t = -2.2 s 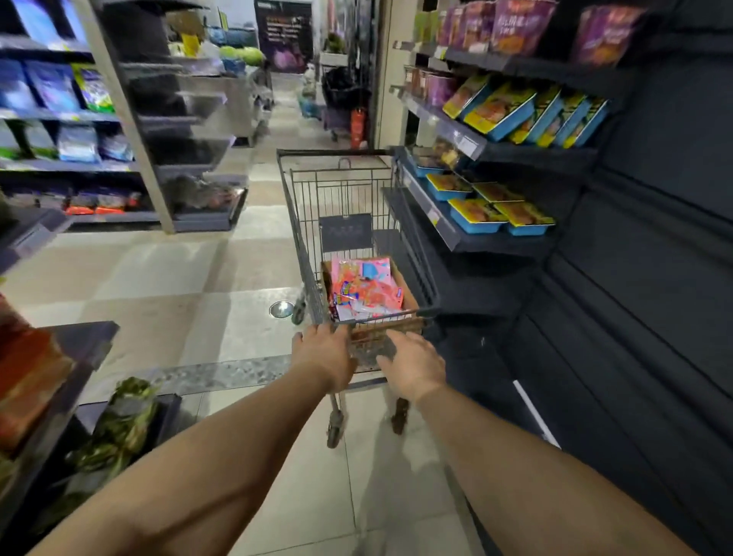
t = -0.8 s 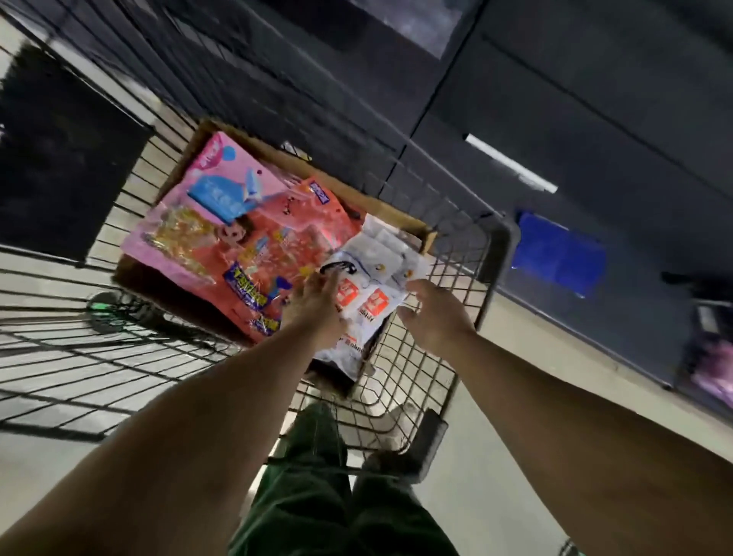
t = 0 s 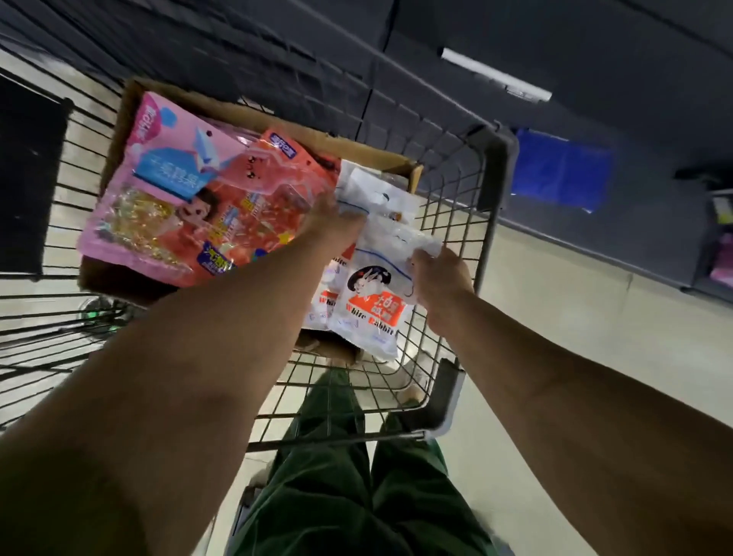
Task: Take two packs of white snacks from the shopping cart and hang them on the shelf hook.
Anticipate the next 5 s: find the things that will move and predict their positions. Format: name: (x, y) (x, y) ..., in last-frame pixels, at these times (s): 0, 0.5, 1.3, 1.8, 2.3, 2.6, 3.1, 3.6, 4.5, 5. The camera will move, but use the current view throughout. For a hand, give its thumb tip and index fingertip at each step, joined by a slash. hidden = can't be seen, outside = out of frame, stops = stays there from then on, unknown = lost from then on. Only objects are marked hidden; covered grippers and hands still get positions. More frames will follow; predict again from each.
white White Rabbit candy pack: (381, 287) (428, 277) outside outside outside outside outside outside outside hidden
white White Rabbit candy pack: (361, 218) (355, 233) outside outside outside outside outside outside outside outside
left hand: (366, 212)/(343, 202) (398, 199)/(387, 203) outside outside outside outside outside outside outside outside
right hand: (421, 253)/(417, 251) (476, 238)/(484, 252) outside outside outside outside outside outside outside outside

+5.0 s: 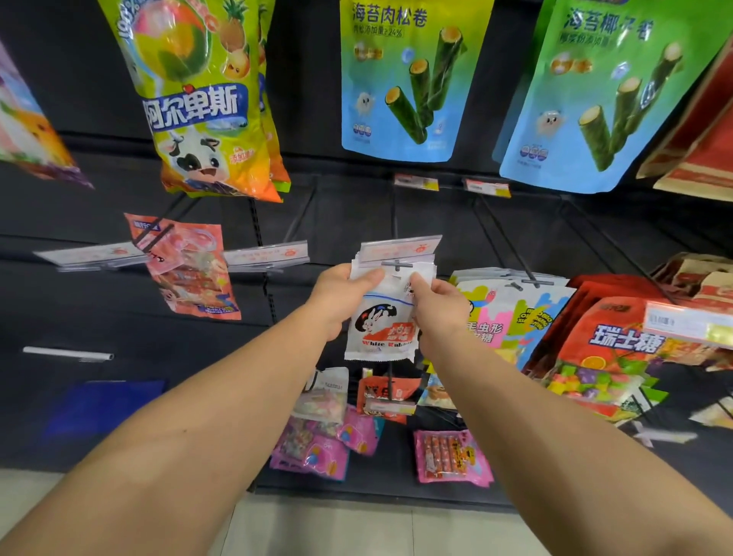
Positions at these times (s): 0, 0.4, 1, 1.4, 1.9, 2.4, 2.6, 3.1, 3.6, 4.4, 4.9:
white White Rabbit candy pack: (386, 313) (384, 311) (374, 298) stops
left hand: (383, 270)/(380, 269) (374, 264)/(368, 265) (286, 352)/(265, 338) outside outside outside outside outside outside outside outside
right hand: (414, 276)/(411, 286) (414, 271)/(410, 282) (324, 354)/(330, 356) outside outside outside outside outside outside outside outside

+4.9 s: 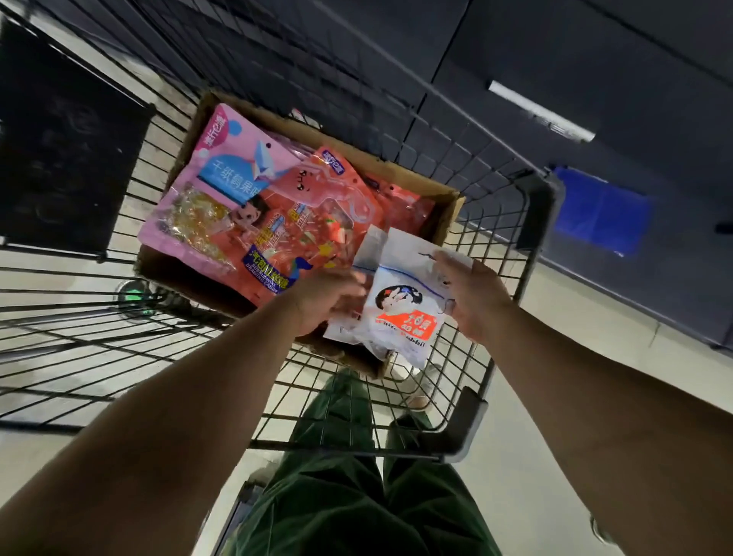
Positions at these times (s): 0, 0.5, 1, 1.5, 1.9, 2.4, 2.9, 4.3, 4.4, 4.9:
white White Rabbit candy pack: (407, 298) (416, 315) (463, 331) outside outside outside outside outside outside hidden
white White Rabbit candy pack: (353, 304) (366, 289) (374, 300) outside outside outside outside outside outside outside
left hand: (362, 288)/(368, 286) (368, 286)/(346, 282) (376, 287)/(373, 283) unknown
right hand: (431, 254)/(434, 262) (433, 273)/(445, 277) (492, 286)/(494, 291) unknown

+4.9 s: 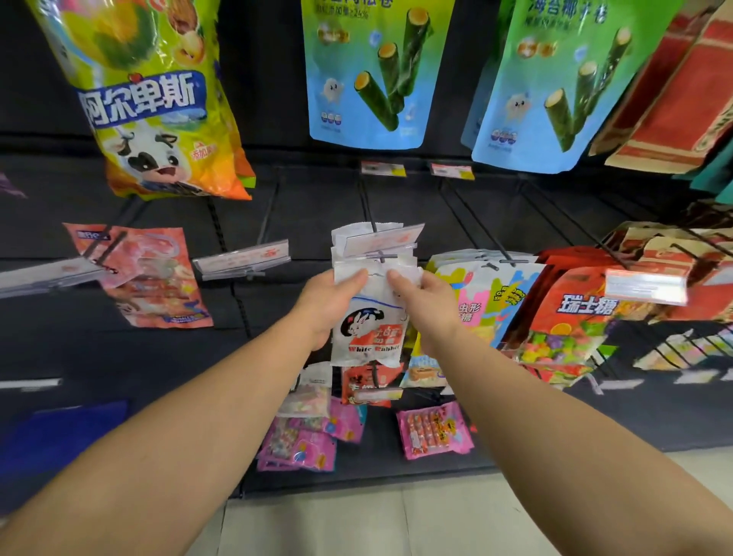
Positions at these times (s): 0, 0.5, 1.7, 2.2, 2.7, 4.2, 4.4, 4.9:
left hand: (366, 270)/(370, 268) (363, 266)/(359, 265) outside unknown
right hand: (390, 271)/(390, 275) (387, 258)/(391, 270) outside outside outside outside outside outside

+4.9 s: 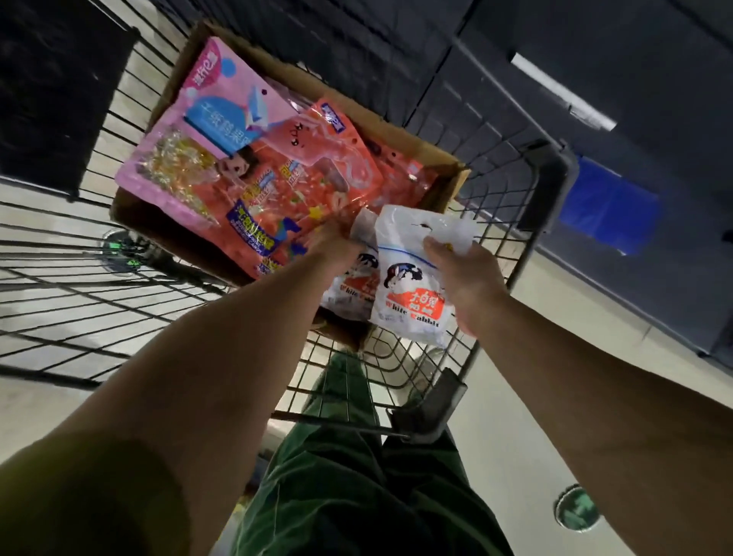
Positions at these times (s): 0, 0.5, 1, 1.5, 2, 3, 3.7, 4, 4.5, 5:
white White Rabbit candy pack: (417, 275) (421, 271) (580, 219) outside outside outside outside outside outside outside
white White Rabbit candy pack: (355, 279) (350, 245) (478, 134) outside outside outside outside outside outside outside
left hand: (373, 243)/(360, 228) (356, 237)/(338, 231) (423, 7)/(436, 26) unknown
right hand: (423, 236)/(430, 248) (433, 230)/(439, 243) (671, 162)/(663, 192) outside outside outside outside outside outside outside

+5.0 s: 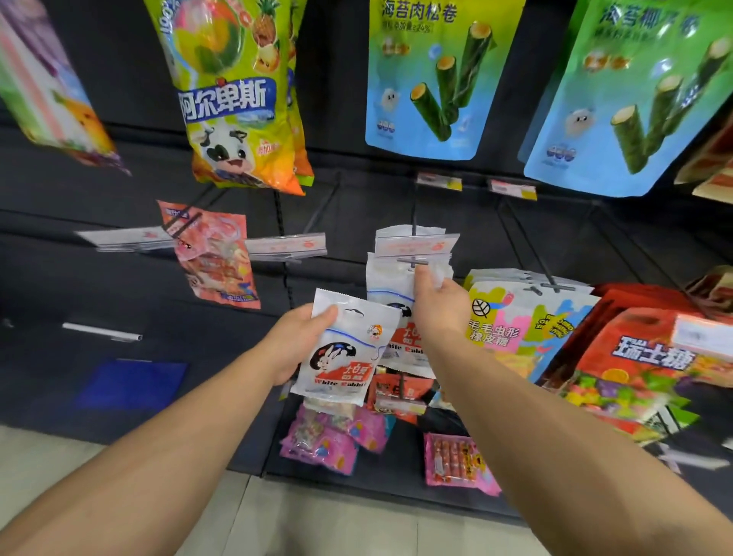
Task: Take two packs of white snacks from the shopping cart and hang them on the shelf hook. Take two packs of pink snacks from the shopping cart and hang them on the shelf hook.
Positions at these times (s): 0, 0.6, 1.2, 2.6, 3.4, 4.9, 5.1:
white White Rabbit candy pack: (346, 347) (354, 343) (401, 316) hidden hidden hidden hidden
left hand: (335, 308)/(344, 313) (345, 302)/(354, 307) (388, 267)/(393, 273) outside outside outside outside
right hand: (424, 264)/(414, 293) (425, 270)/(428, 283) (419, 275)/(424, 289) outside outside outside outside

